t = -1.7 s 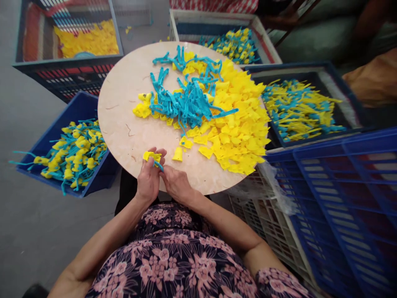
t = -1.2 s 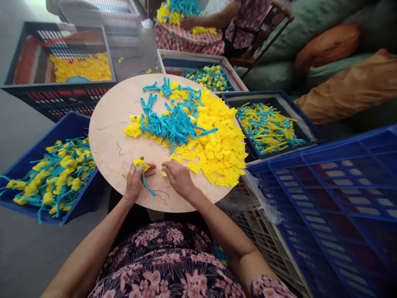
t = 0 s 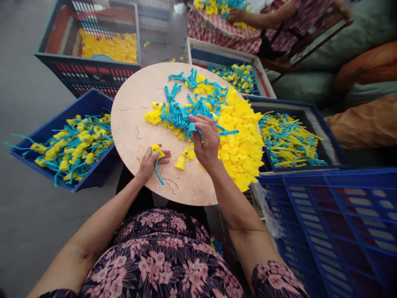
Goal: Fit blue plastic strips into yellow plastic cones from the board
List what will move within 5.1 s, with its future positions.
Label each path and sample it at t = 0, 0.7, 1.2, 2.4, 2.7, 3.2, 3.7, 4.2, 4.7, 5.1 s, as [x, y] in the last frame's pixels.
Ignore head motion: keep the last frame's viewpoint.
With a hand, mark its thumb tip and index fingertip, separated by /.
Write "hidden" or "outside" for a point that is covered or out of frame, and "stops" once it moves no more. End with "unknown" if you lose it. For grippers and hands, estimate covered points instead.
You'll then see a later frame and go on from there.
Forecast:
yellow plastic cone piece: [158, 151] [161, 160] [159, 160] [159, 160] [158, 159] [158, 160] [158, 160] [161, 160] stops
blue plastic strip: [158, 173] [166, 184] [164, 184] [156, 187] [157, 183] [158, 181] [159, 182] [158, 184] [153, 184] [156, 188]
blue plastic strip: [194, 128] [170, 164] [166, 165] [171, 179] [173, 176] hidden hidden hidden [174, 186] [174, 190]
yellow plastic cone piece: [180, 163] [180, 163] [180, 163] [184, 162] [183, 161] [163, 163] stops
left hand: [159, 152]/[160, 146] [166, 161]/[164, 157] [164, 163]/[164, 157] [166, 163]/[165, 158] [165, 161]/[163, 157] [151, 150]/[163, 156] [147, 150]/[164, 156] [161, 154]/[166, 160] [161, 154]/[165, 159] [164, 154]/[165, 162]
right hand: [194, 129]/[184, 129] [174, 170]/[170, 167] [172, 171]/[167, 168] [183, 166]/[184, 159] [183, 164]/[184, 160] [162, 168]/[162, 160] [160, 167]/[160, 159] [159, 165]/[160, 160] [167, 166]/[165, 161] [163, 166]/[161, 172]

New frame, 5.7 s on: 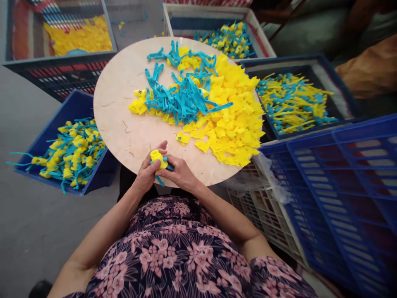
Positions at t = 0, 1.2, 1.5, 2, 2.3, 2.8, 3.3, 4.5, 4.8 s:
yellow plastic cone piece: [158, 159] [144, 154] [140, 161] [66, 173] hidden hidden hidden hidden hidden
blue plastic strip: [159, 180] [147, 181] [144, 192] [54, 189] hidden hidden hidden hidden hidden
blue plastic strip: [169, 166] [164, 168] [160, 178] [86, 173] hidden hidden hidden hidden hidden
yellow plastic cone piece: [161, 161] [147, 157] [143, 164] [70, 174] hidden hidden hidden hidden hidden
yellow plastic cone piece: hidden hidden hidden hidden hidden hidden [143, 113] [156, 140] [156, 140]
left hand: [161, 160]/[165, 153] [139, 143]/[149, 149] [139, 156]/[146, 158] [52, 165]/[68, 165] [58, 167]/[71, 164] [119, 142]/[119, 137] [148, 122]/[145, 109] [154, 155]/[152, 146] [155, 140]/[152, 133]
right hand: [154, 171]/[155, 160] [175, 164]/[172, 160] [176, 165]/[173, 161] [175, 167]/[175, 161] [174, 166]/[175, 161] [157, 114]/[153, 106] [166, 107]/[164, 102] [172, 151]/[171, 151] [179, 151]/[179, 152]

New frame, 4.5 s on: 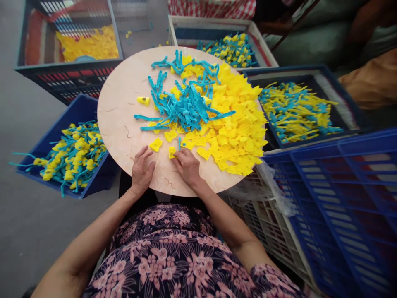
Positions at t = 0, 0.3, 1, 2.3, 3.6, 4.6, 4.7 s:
yellow plastic cone piece: [172, 152] [177, 154] [172, 167] [149, 161] [148, 155] [153, 158] [156, 159]
blue plastic strip: [180, 144] [180, 144] [180, 144] [170, 165] [155, 166] [159, 167] [161, 171]
left hand: [155, 161]/[153, 152] [156, 146]/[153, 139] [173, 160]/[176, 156] [146, 152]/[153, 151] [143, 151]/[151, 146] [155, 157]/[148, 146] [158, 157]/[152, 147]
right hand: [173, 157]/[172, 157] [180, 157]/[180, 159] [176, 177]/[171, 173] [172, 162]/[169, 168] [160, 173]/[155, 172] [159, 176]/[157, 170] [161, 178]/[158, 173]

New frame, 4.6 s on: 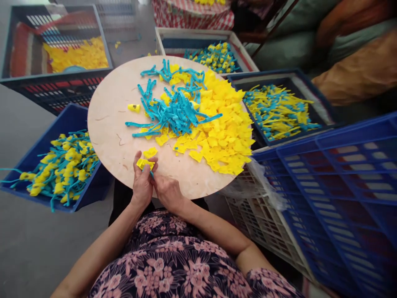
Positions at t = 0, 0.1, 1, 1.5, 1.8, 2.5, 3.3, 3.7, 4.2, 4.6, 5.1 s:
blue plastic strip: [151, 173] [154, 177] [152, 187] [152, 186] [152, 187] [156, 184] [156, 190] stops
blue plastic strip: hidden hidden [179, 143] [171, 157] [175, 155] [159, 164] [155, 164] [165, 178] stops
yellow plastic cone piece: hidden hidden hidden hidden hidden hidden hidden [200, 163] [199, 163] [188, 173] [185, 174]
left hand: [148, 163]/[140, 153] [150, 163]/[144, 154] [152, 163]/[152, 154] [152, 162]/[152, 154] [150, 161]/[151, 154] [152, 161]/[151, 152] [160, 162]/[156, 159] stops
right hand: [153, 183]/[151, 177] [155, 185]/[152, 180] [184, 148]/[181, 147] [174, 163]/[169, 163] [172, 157]/[169, 161] [165, 167]/[163, 165] [162, 172]/[160, 168] [167, 182]/[167, 176] [199, 165]/[199, 159] [190, 171]/[188, 173] [185, 180]/[189, 175]

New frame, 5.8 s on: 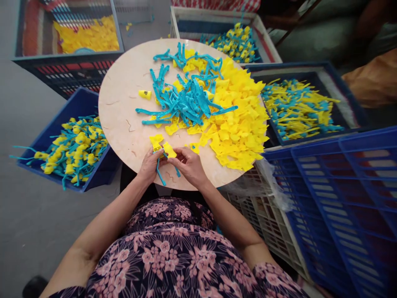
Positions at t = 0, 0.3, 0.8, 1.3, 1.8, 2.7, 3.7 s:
yellow plastic cone piece: [157, 148] [156, 149] [158, 150] [159, 149] [159, 150] [159, 153] [164, 173]
blue plastic strip: [159, 173] [161, 172] [162, 172] [160, 172] [156, 171] [155, 177] [157, 190]
blue plastic strip: [176, 170] [176, 171] [177, 173] [178, 175] [175, 176] [166, 157] [172, 173]
yellow plastic cone piece: [169, 150] [162, 152] [161, 153] [161, 150] [160, 152] [160, 155] [165, 176]
left hand: [166, 150]/[164, 146] [145, 140]/[163, 145] [143, 139]/[165, 144] [148, 135]/[167, 145] [161, 142]/[163, 146] [161, 145]/[163, 149] [166, 177]/[173, 167]
right hand: [167, 157]/[169, 152] [160, 157]/[164, 152] [163, 158]/[163, 152] [166, 154]/[166, 154] [161, 152]/[161, 150] [171, 162]/[164, 160] [162, 186]/[156, 173]

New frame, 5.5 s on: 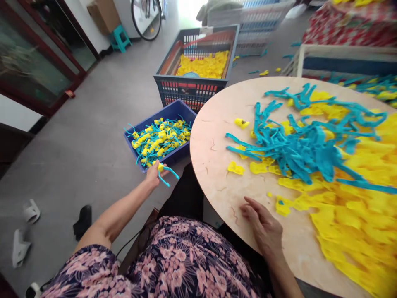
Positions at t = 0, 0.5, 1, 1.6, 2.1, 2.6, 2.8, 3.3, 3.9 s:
yellow plastic cone piece: [236, 168] [236, 168] [236, 168] [257, 175] [235, 182] [237, 188] [238, 188] [237, 188] [242, 187]
blue plastic strip: [243, 153] [243, 153] [243, 153] [243, 153] [243, 153] [246, 163] [264, 190] [268, 203] [259, 194]
left hand: [158, 157]/[161, 159] [154, 145]/[155, 143] [216, 157]/[217, 152] [237, 171]/[233, 168] [244, 181]/[243, 179] [247, 188]/[245, 186] [245, 187]/[244, 185] [243, 186]/[244, 182] [244, 183]/[247, 181]
right hand: [246, 206]/[244, 199] [246, 205]/[245, 199] [249, 169]/[245, 166] [261, 175]/[259, 186] [257, 168]/[250, 162] [253, 166]/[250, 162] [277, 194]/[264, 184] [276, 180]/[278, 182] [267, 201]/[257, 196]

